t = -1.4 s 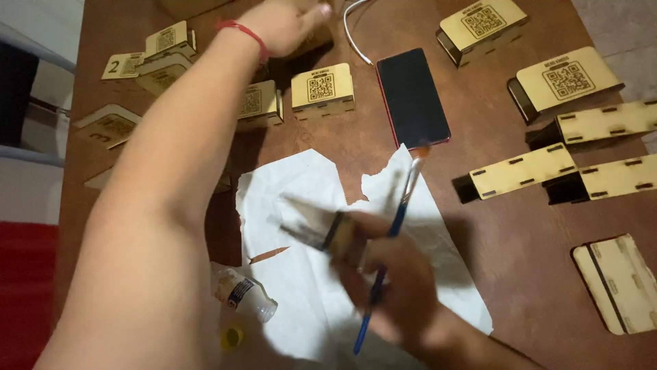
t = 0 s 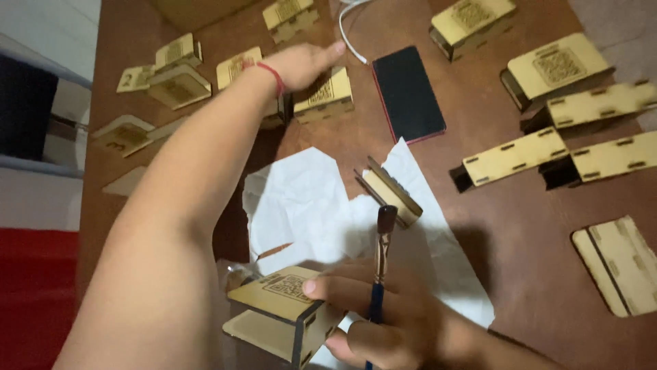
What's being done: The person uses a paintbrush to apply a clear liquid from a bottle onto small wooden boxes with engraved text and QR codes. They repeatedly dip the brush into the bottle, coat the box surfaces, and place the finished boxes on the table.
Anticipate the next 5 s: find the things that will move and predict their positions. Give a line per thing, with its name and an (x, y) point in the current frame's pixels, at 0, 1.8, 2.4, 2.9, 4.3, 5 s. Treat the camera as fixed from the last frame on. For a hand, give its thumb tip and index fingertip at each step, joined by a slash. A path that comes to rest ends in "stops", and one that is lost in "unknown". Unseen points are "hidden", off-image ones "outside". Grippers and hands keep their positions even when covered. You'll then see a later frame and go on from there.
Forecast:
blue-handled paintbrush: (378, 288) (349, 270) (401, 347) outside outside (338, 361)
wooden box marked KM 656: (284, 311) (285, 285) outside outside outside (162, 364)
left hand: (345, 42)/(332, 71) (178, 34)/(200, 61) outside/(267, 337) outside outside (180, 335)/(162, 316)
right hand: (327, 335)/(347, 334) (310, 301)/(309, 277) (355, 350)/(392, 327) outside outside/(310, 363) (333, 366)/(320, 351)

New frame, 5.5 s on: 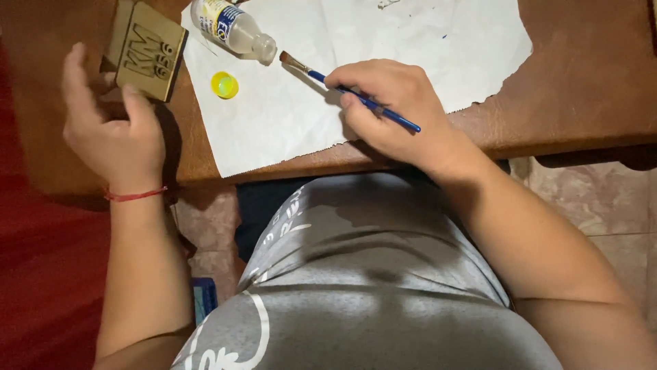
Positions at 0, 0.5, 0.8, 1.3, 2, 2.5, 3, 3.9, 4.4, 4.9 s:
blue-handled paintbrush: (351, 92) (362, 96) (390, 113) (396, 144) (397, 132) (408, 94) (403, 87) (380, 134) (411, 91) (451, 96)
wooden box marked KM 656: (147, 51) (188, 67) (215, 77) stops
small clear varnish bottle: (232, 28) (240, 34) (236, 30) (251, 48) (256, 51) (264, 54) (262, 43) (270, 55) (271, 39) (289, 31)
left hand: (122, 92)/(79, 47) (235, 57)/(236, 23) (218, 51)/(246, 15) (232, 62)/(268, 19) (223, 60)/(267, 19) (233, 62)/(279, 22) (225, 58)/(273, 9) (246, 57)/(276, 20) (251, 62)/(278, 9) (279, 53)/(289, 3)
right hand: (348, 97)/(331, 89) (360, 101)/(340, 89) (392, 110)/(370, 108) (409, 137)/(379, 136) (391, 126)/(363, 115) (411, 80)/(383, 91) (426, 74)/(399, 80) (378, 131)/(355, 125) (426, 76)/(399, 85) (492, 87)/(462, 96)

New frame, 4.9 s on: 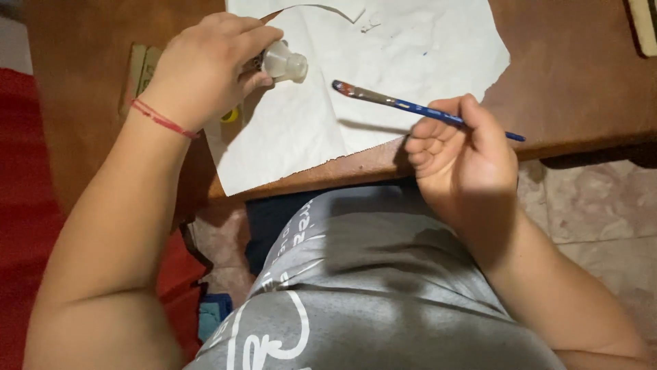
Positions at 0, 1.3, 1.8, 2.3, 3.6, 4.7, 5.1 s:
blue-handled paintbrush: (428, 112) (313, 107) (259, 59) (271, 55) (289, 172) (245, 167) (258, 219)
wooden box marked KM 656: (142, 80) (186, 147) (208, 175) (215, 195) (220, 215) (239, 239) (238, 229)
small clear varnish bottle: (275, 62) (259, 55) stops
left hand: (269, 82)/(274, 37) (145, 144)/(153, 132) (168, 171)/(182, 160) (180, 182)/(179, 186) (195, 204)/(188, 202) (221, 241)/(219, 221) (224, 225)/(213, 215)
right hand: (467, 101)/(438, 112) (307, 111)/(321, 98) (242, 54)/(257, 75) (258, 45)/(266, 56) (276, 186)/(292, 171) (233, 185)/(251, 166) (241, 235)/(265, 214)

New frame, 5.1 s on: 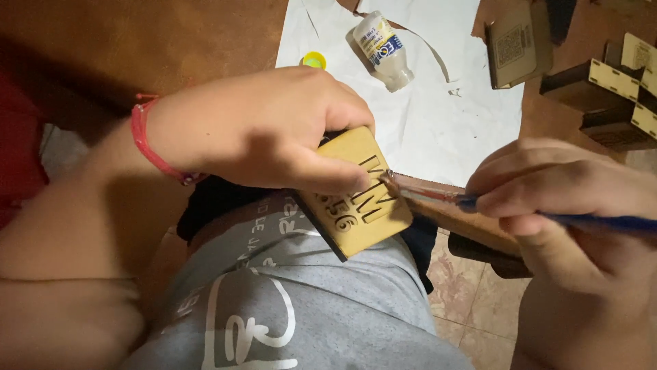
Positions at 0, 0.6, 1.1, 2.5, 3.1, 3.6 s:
blue-handled paintbrush: (524, 211) (527, 161) (598, 219) (470, 179) (504, 167) (528, 226)
wooden box marked KM 656: (352, 193) (355, 204) (396, 118) (416, 153) (425, 144) (425, 144)
small clear varnish bottle: (381, 50) (381, 50) (381, 50) (381, 50) (395, 54) (502, 40)
left hand: (361, 184)/(328, 166) (345, 183)/(319, 169) (365, 126)/(381, 123) (377, 159)/(387, 135) (375, 68)/(408, 42) (494, 71)/(538, 25)
right hand: (512, 216)/(485, 205) (530, 164)/(506, 155) (642, 234)/(620, 231) (431, 180)/(460, 185) (456, 174)/(486, 163) (530, 245)/(502, 203)

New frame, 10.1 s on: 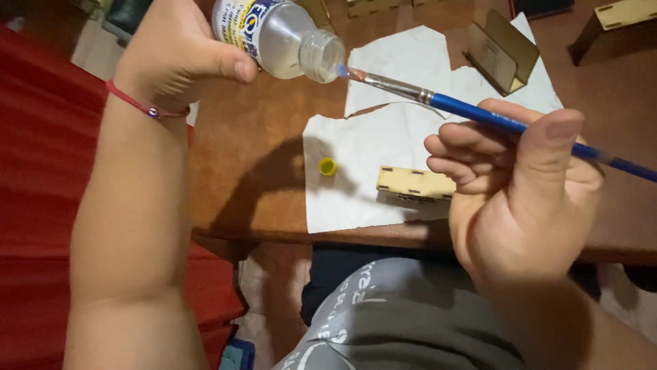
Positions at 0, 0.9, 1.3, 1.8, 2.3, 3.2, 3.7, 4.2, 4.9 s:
blue-handled paintbrush: (498, 121) (522, 123) (533, 111) (548, 96) (547, 129) (524, 175) (516, 176) (524, 179) (467, 156)
small clear varnish bottle: (275, 36) (361, 106) (367, 110) (366, 111) (368, 123) (366, 142) stops
left hand: (257, 74)/outside (353, 142)/(348, 82) (363, 143)/(356, 91) (371, 142)/(367, 90) (375, 148)/(375, 105) (355, 160)/(348, 134) (400, 201)/(392, 188) (407, 198)/(383, 201) (410, 198)/(371, 206)
right hand: (570, 118)/(490, 109) (597, 116)/(512, 143) (611, 102)/(536, 132) (621, 92)/(564, 124) (615, 131)/(553, 149) (551, 164)/(519, 171) (504, 161)/(493, 172) (517, 159)/(513, 169) (440, 166)/(446, 163)

